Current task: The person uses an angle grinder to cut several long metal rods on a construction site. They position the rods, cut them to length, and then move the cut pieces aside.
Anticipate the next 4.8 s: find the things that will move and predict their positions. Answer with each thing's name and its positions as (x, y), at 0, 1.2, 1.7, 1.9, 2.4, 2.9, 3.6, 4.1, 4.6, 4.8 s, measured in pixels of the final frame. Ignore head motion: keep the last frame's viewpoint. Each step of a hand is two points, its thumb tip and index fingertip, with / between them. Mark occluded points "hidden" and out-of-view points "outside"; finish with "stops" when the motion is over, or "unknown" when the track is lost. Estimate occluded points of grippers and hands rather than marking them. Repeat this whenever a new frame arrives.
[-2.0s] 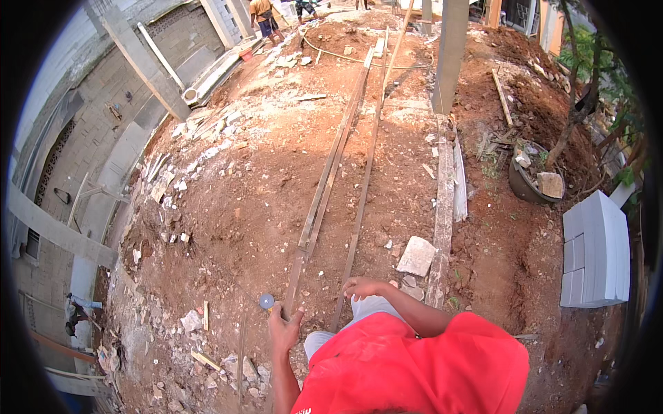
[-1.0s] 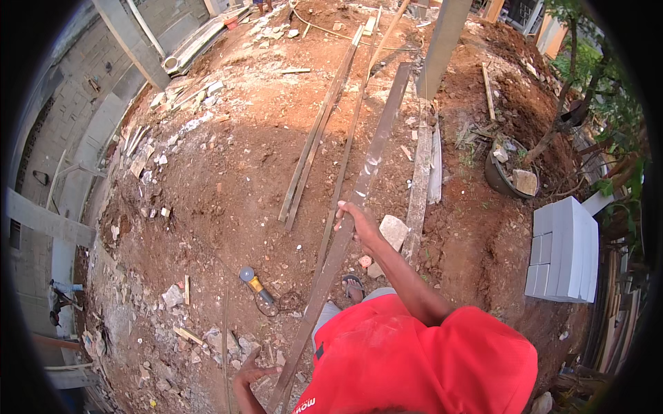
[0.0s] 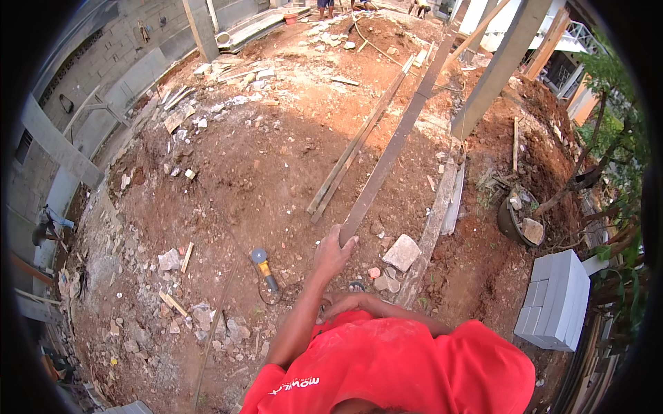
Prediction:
long brown wooden plank: (343, 236) (356, 226) (384, 167) (395, 139) (404, 109) (405, 100) (417, 99) (415, 69) (410, 72) (408, 70)
left hand: (352, 242)/(338, 232) (311, 326)/(304, 325) (342, 282)/(331, 284) (356, 247)/(346, 249) (394, 141)/(385, 144) (406, 119)/(396, 118) (437, 105)/(427, 106) (415, 87)/(410, 88) (410, 79)/(406, 79) (413, 69)/(407, 67)
right hand: (317, 309)/(312, 302) (369, 193)/(357, 212) (382, 159)/(379, 173) (392, 138)/(388, 146) (423, 104)/(419, 108) (412, 102)/(411, 113) (411, 93)/(412, 97) (410, 66)/(410, 71) (407, 74)/(404, 79) (403, 77)/(401, 82)

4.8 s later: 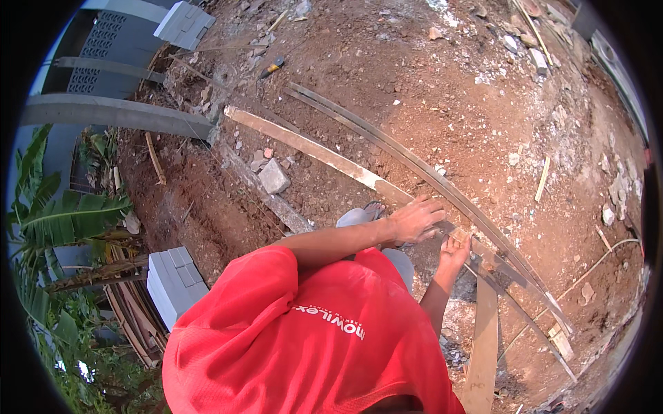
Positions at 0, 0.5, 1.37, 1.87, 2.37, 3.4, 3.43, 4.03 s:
long brown wooden plank: (409, 202) (446, 133) (400, 178) (400, 178) (400, 178) hidden hidden hidden
left hand: (434, 231)/(440, 215) (299, 270)/(296, 272) (313, 179)/(313, 179) (370, 324)/(369, 325) (324, 261)/(328, 263) (248, 243)/(260, 236) (237, 241)/(250, 232) (158, 258)/(163, 261)
right hand: (470, 234)/(465, 230) (495, 180)/(490, 183) (449, 184)/(446, 186) (411, 183)/(411, 191) (359, 174)/(361, 177) (211, 156)/(216, 152) (200, 162)/(204, 157) (168, 213)/(168, 210)

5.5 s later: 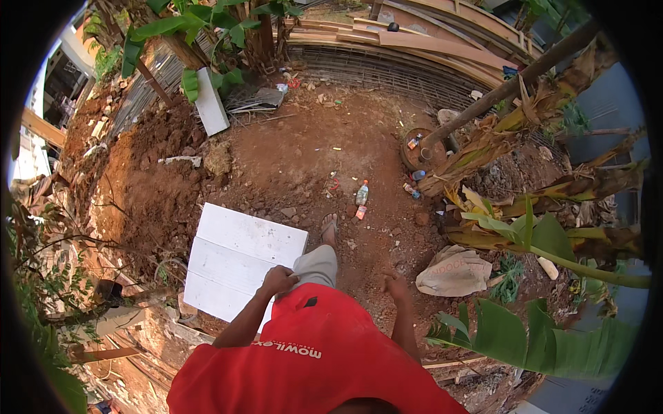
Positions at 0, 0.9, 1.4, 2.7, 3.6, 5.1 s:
black smartphone: hidden (373, 26) (373, 26) (373, 26) (372, 27) (387, 20)
left hand: (299, 279)/(292, 281) (284, 175)/(281, 178) (295, 94)/(288, 96) (367, 31)/(366, 32) (366, 30)/(366, 31) outside
right hand: (383, 276)/(380, 274) (384, 125)/(385, 130) (384, 101)/(383, 103) (350, 71)/(346, 73) (352, 56)/(350, 59) (394, 34)/(396, 33)

